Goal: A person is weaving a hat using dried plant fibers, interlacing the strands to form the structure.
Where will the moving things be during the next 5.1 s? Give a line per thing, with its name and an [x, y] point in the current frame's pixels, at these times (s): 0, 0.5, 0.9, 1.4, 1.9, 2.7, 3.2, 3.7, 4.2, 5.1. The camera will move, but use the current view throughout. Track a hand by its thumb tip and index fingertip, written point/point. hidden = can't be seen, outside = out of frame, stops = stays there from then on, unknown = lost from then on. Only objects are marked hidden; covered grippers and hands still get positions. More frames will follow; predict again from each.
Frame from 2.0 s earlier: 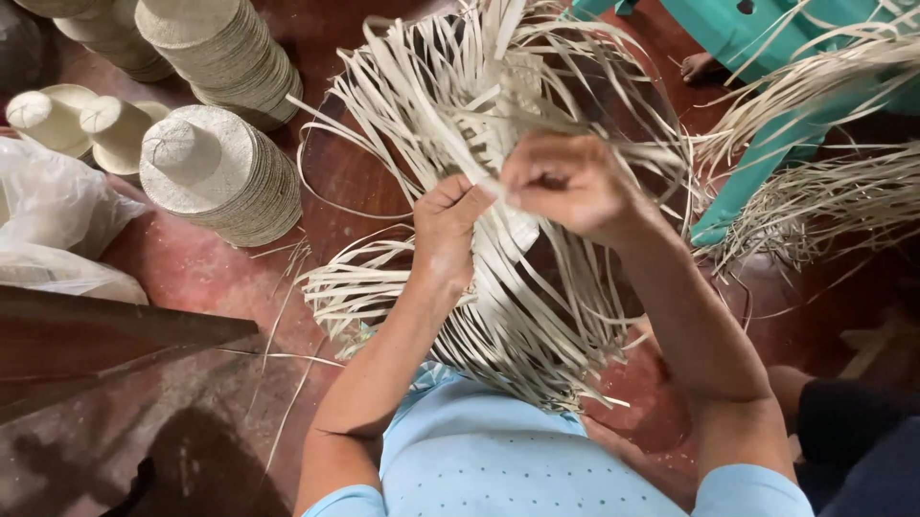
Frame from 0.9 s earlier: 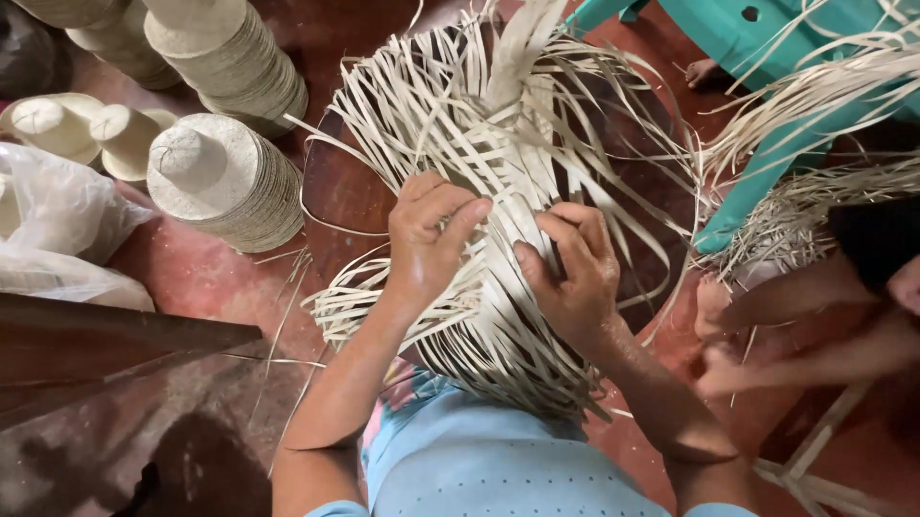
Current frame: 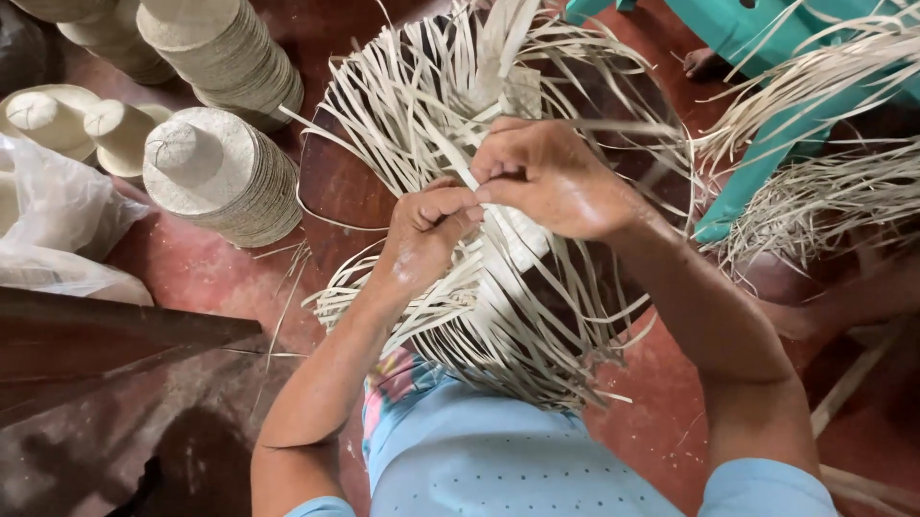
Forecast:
partly woven straw hat with loose strands: [497, 227] [501, 220] [496, 225] [503, 230] [511, 225] [512, 225] [510, 225] [507, 221] [511, 222] [519, 219]
left hand: [486, 212]/[494, 214] [493, 203]/[492, 205] [492, 199]/[498, 217] [500, 203]/[503, 222] [503, 208]/[512, 215] [503, 216]/[502, 230] [493, 209]/[502, 230] [496, 204]/[497, 232] [512, 215]/[503, 242] [518, 204]/[511, 171]
right hand: [483, 192]/[484, 189] [488, 174]/[483, 176] [489, 217]/[502, 216] [536, 243]/[530, 242] [542, 241]/[557, 264] [551, 195]/[518, 154] [494, 203]/[503, 209] [534, 277]/[543, 282] [543, 239]/[563, 263] [514, 319]/[552, 269]

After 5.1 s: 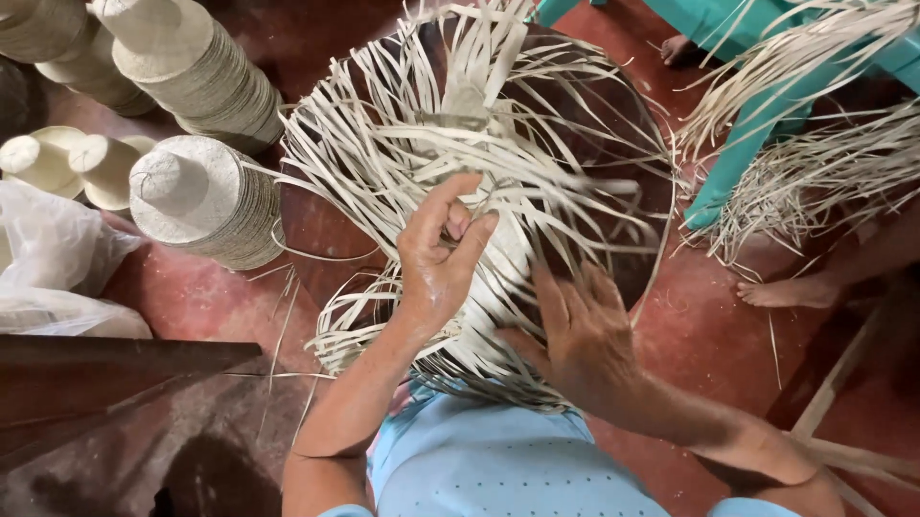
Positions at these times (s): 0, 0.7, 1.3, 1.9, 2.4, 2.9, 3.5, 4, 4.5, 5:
partly woven straw hat with loose strands: [492, 230] [485, 233] [487, 227] [481, 234] [484, 233] [484, 236] [483, 232] [481, 199] [488, 228] [494, 230]
left hand: [489, 216]/[479, 184] [307, 96]/[295, 101] [491, 255]/[448, 225] [83, 197]/[93, 119] [478, 222]/[471, 242] [476, 208]/[468, 230] [484, 211]/[464, 220] [484, 213]/[484, 221] [450, 215]/[469, 233] [494, 213]/[474, 215]
right hand: [495, 330]/[529, 277] [550, 321]/[536, 336] [536, 325]/[521, 335] [531, 318]/[515, 332] [506, 322]/[502, 323] [499, 190]/[480, 190] [483, 194]/[481, 194] [458, 225]/[448, 232] [503, 267]/[530, 262] [497, 285]/[526, 269]

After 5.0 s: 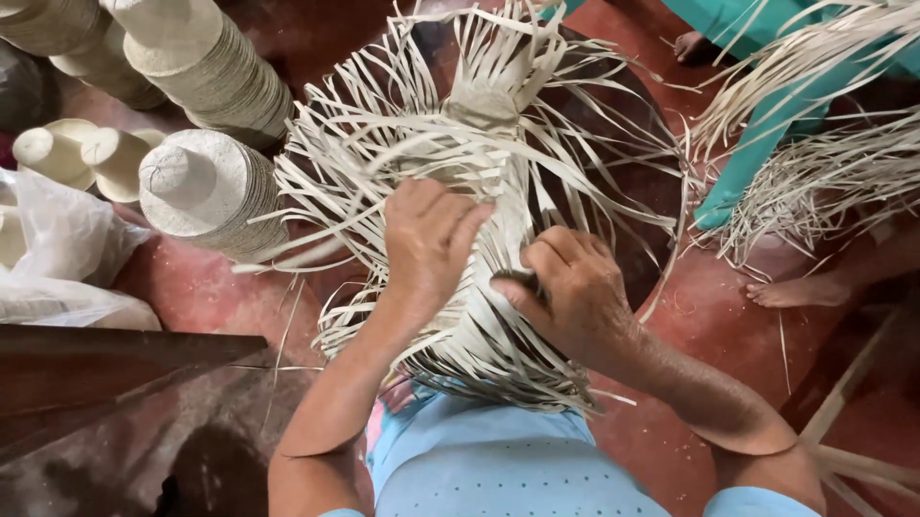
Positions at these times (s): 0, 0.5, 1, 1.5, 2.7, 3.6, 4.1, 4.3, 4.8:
partly woven straw hat with loose strands: [496, 230] [469, 230] [480, 228] [448, 247] [454, 235] [454, 238] [454, 241] [457, 242] [448, 238]
left hand: [496, 213]/[476, 215] [455, 239]/[461, 228] [472, 230]/[476, 225] [447, 243]/[450, 233] [460, 218]/[464, 246] [461, 240]/[467, 242] [467, 244]/[474, 239] [468, 246]/[471, 241] [465, 252]/[452, 258]
right hand: [498, 286]/[529, 270] [447, 317]/[496, 246] [482, 296]/[507, 234] [445, 230]/[465, 246] [463, 270]/[479, 272] [479, 250]/[499, 242] [489, 267]/[499, 237] [499, 264]/[504, 256] [486, 238]/[433, 225]

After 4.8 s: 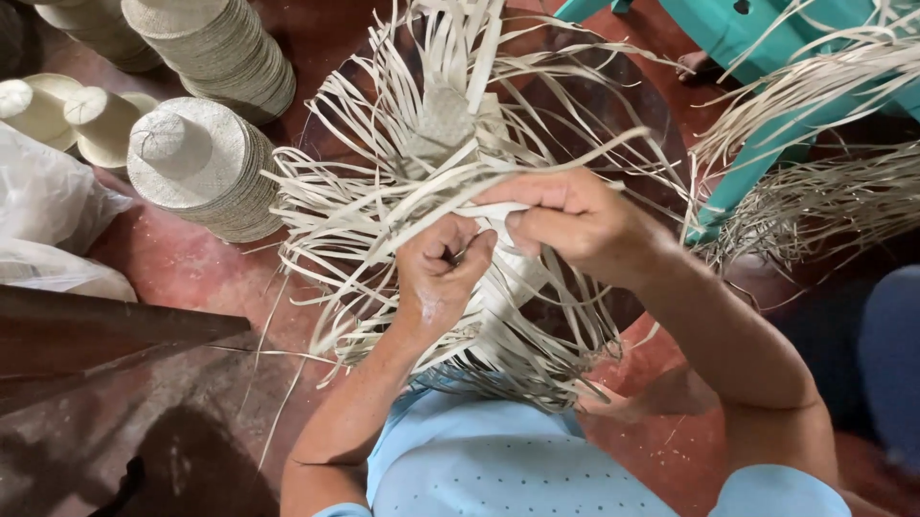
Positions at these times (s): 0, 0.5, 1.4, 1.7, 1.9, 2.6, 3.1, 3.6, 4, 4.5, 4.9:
partly woven straw hat with loose strands: [483, 223] [480, 224] [471, 220] [480, 220] [481, 225] [481, 224] [468, 224] [464, 227] [464, 226] [474, 231] [470, 231]
left hand: [493, 239]/[480, 245] [469, 217]/[461, 248] [463, 216]/[455, 248] [478, 217]/[462, 243] [475, 219]/[448, 255] [480, 211]/[461, 247] [311, 89]/[316, 102] [229, 154]/[225, 161] [383, 239]/[374, 237] [476, 205]/[464, 246] [473, 207]/[457, 239]
right hand: [529, 224]/[475, 207] [501, 217]/[467, 211] [484, 244]/[498, 234] [542, 239]/[564, 235] [708, 154]/[717, 162] [541, 298]/[554, 285] [547, 304]/[562, 318] [555, 309]/[567, 320] [538, 312]/[547, 317] [532, 304]/[546, 313] [579, 214]/[577, 206]

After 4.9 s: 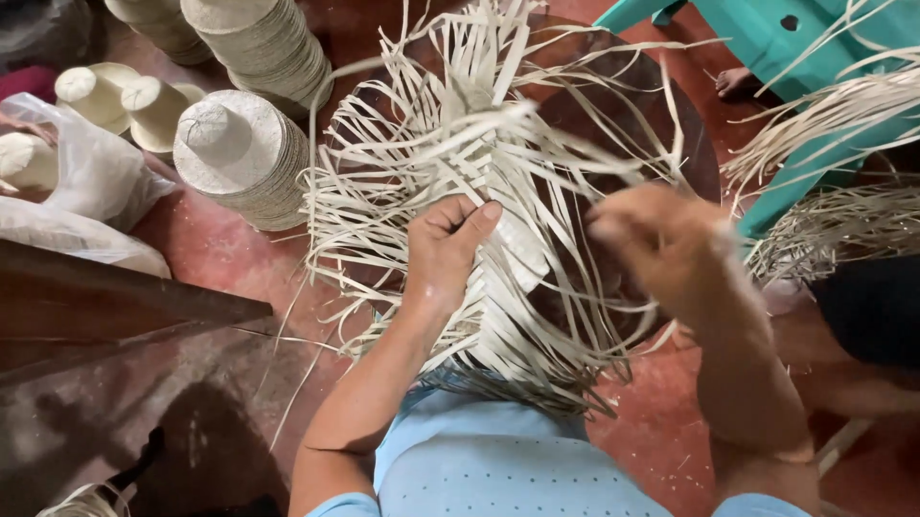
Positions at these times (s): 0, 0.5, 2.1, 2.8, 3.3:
partly woven straw hat with loose strands: [492, 230] [491, 231] [484, 231] [481, 231] [466, 217]
left hand: [497, 207]/[478, 237] [495, 206]/[473, 214] outside/[7, 306] [455, 231]/[456, 229] [432, 201]/[438, 196]
right hand: [600, 220]/[600, 212] [510, 194]/[474, 184] [499, 200]/[503, 201] [459, 179]/[461, 187] [449, 170]/[429, 140]

